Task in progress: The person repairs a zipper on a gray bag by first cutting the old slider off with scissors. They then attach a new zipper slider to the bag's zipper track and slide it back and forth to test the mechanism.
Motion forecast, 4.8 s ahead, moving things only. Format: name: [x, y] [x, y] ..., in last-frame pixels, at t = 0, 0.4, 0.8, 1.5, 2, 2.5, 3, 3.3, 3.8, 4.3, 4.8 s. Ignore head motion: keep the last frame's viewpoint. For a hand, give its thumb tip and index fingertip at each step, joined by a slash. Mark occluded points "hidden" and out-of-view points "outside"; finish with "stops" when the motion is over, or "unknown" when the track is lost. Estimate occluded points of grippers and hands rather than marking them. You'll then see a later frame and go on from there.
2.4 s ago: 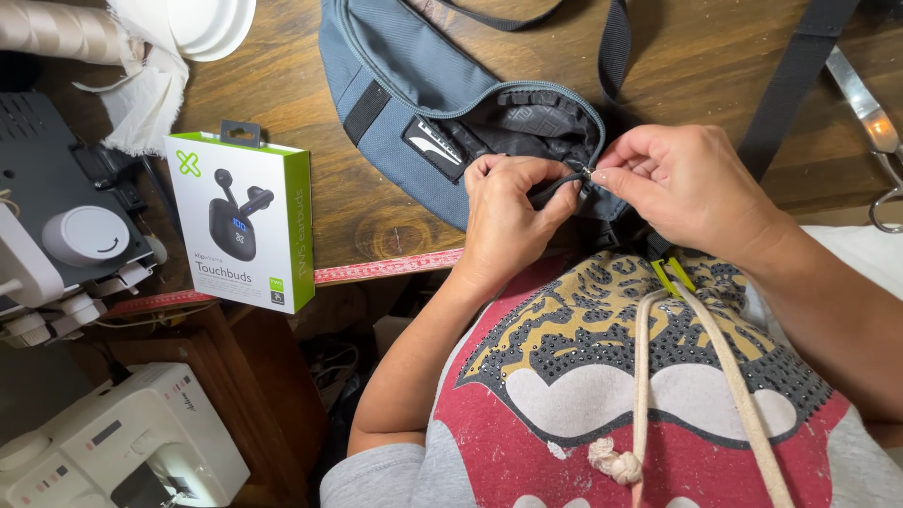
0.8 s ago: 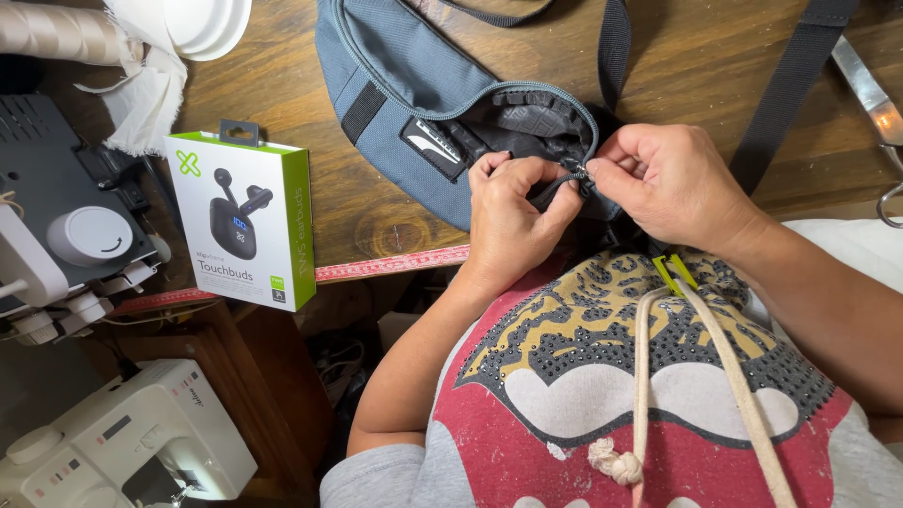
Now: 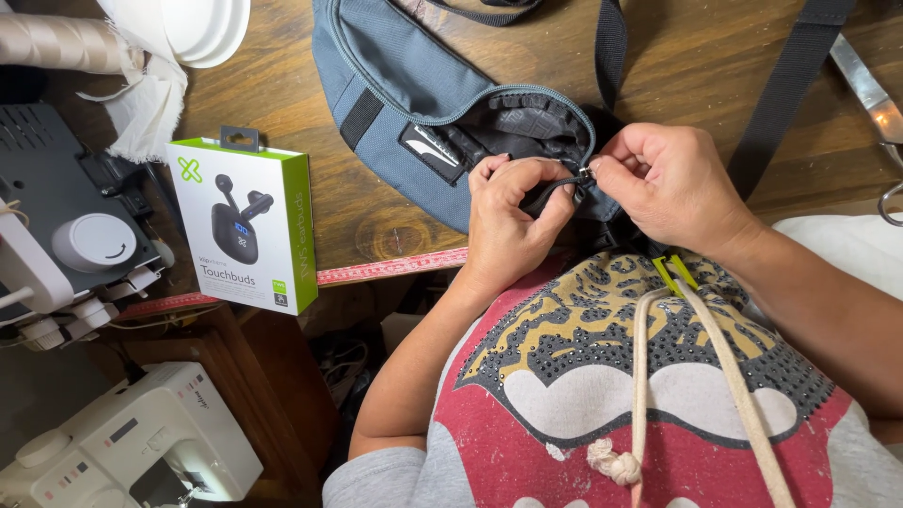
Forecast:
gray-blue waist bag: [454, 117] [454, 117] [455, 117] [452, 119] [452, 124] [452, 130] [455, 133] [455, 136] [461, 136] [472, 139] [469, 140]
metal zipper slider: [586, 172] [581, 174] [583, 174] [584, 175] [583, 181] [585, 190] [588, 196] [587, 203] [595, 201] stops
left hand: [568, 190]/[568, 186] [570, 190]/[566, 190] [568, 189]/[565, 189] [575, 190]/[570, 188] [575, 194]/[569, 190] [579, 205]/[568, 194] [579, 203]/[570, 201] [581, 210]/[574, 204] [586, 210]/[579, 202] [598, 213]/[587, 213] [594, 215]/[587, 208]
right hand: [602, 162]/[600, 174] [591, 170]/[596, 180] [596, 169]/[594, 175] [597, 170]/[597, 184] [597, 182]/[604, 193] [600, 192]/[601, 196] [597, 197]/[586, 206] [596, 203]/[591, 214] [608, 204]/[640, 228] [614, 213]/[627, 233] [612, 209]/[621, 236]

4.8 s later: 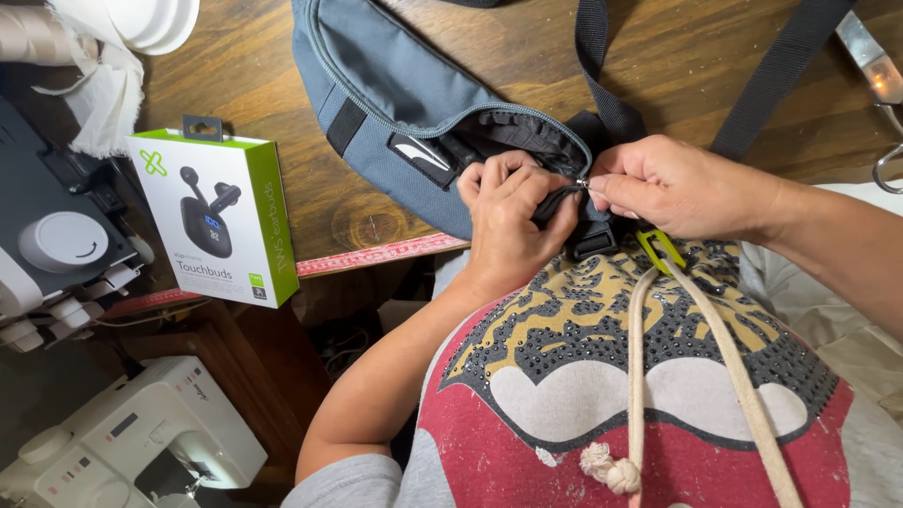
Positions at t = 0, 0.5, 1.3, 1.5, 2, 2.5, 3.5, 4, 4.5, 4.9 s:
small green-handled snips: [659, 250] [659, 250] [659, 267] [659, 271] [659, 283] [614, 205] [600, 203] [714, 270] [685, 299] [685, 299]
left hand: [574, 194]/[566, 186] [565, 195]/[570, 190] [554, 188]/[567, 186] [560, 190]/[567, 187] [581, 205]/[575, 188] [564, 196]/[565, 185] [556, 192]/[568, 183] [557, 193]/[565, 184] [571, 197]/[571, 183] [567, 198]/[566, 186]
right hand: [593, 187]/[604, 214] [597, 190]/[612, 208] [592, 211]/[566, 196] [599, 220]/[570, 200] [613, 296]/[655, 296] [622, 222]/[634, 184] [614, 208]/[629, 185] [711, 278]/[728, 245] [601, 180]/[609, 178] [602, 179]/[599, 181]

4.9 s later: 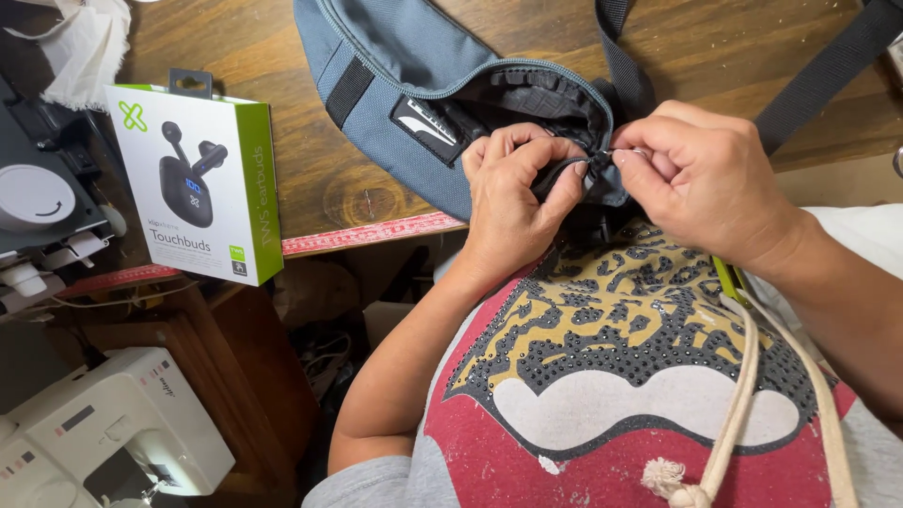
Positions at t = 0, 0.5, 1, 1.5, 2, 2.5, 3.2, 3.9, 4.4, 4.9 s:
gray-blue waist bag: [454, 96] [447, 101] [444, 99] [443, 100] [442, 108] [450, 100] [468, 99] [471, 99] [421, 39] [383, 36]
metal zipper slider: [604, 154] [588, 155] [585, 149] [584, 147] [582, 160] [596, 167] [615, 170] [621, 162] [509, 114] [480, 126]
left hand: [581, 169]/[580, 158] [575, 170]/[573, 160] [570, 163]/[562, 166] [570, 160]/[563, 162] [578, 171]/[564, 166] [572, 190]/[560, 158] [601, 174]/[590, 174] [621, 180]/[596, 173] [510, 126]/[485, 114] [460, 138]/[456, 109]
right hand: [619, 151]/[616, 153] [599, 154]/[609, 159] [602, 151]/[609, 156] [603, 148]/[607, 153] [596, 163]/[587, 162] [610, 179]/[611, 183] [619, 174]/[630, 199] [622, 166]/[649, 195] [516, 121]/[538, 142] [500, 135]/[506, 162]

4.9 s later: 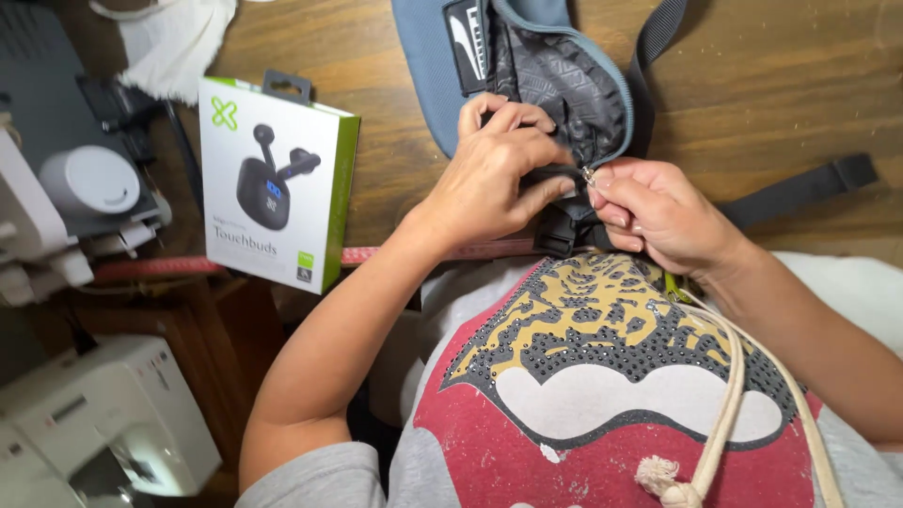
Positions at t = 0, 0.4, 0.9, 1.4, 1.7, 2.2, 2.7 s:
gray-blue waist bag: [508, 78] [508, 64] [512, 72] [530, 72] [536, 69] [546, 76] [553, 77]
metal zipper slider: [590, 176] [579, 181] [597, 190] [604, 194] [609, 193] [613, 202] [606, 205]
left hand: [572, 186]/[571, 159] [568, 184]/[565, 171] [595, 198]/[593, 182] [602, 201]/[591, 187] [605, 205]/[594, 189] [609, 209]/[606, 197] [587, 224]/[595, 200]
right hand: [597, 182]/[600, 208] [586, 195]/[576, 215] [599, 202]/[592, 228] [610, 202]/[607, 228] [612, 204]/[611, 232] [616, 212]/[626, 241] [615, 221]/[604, 244]

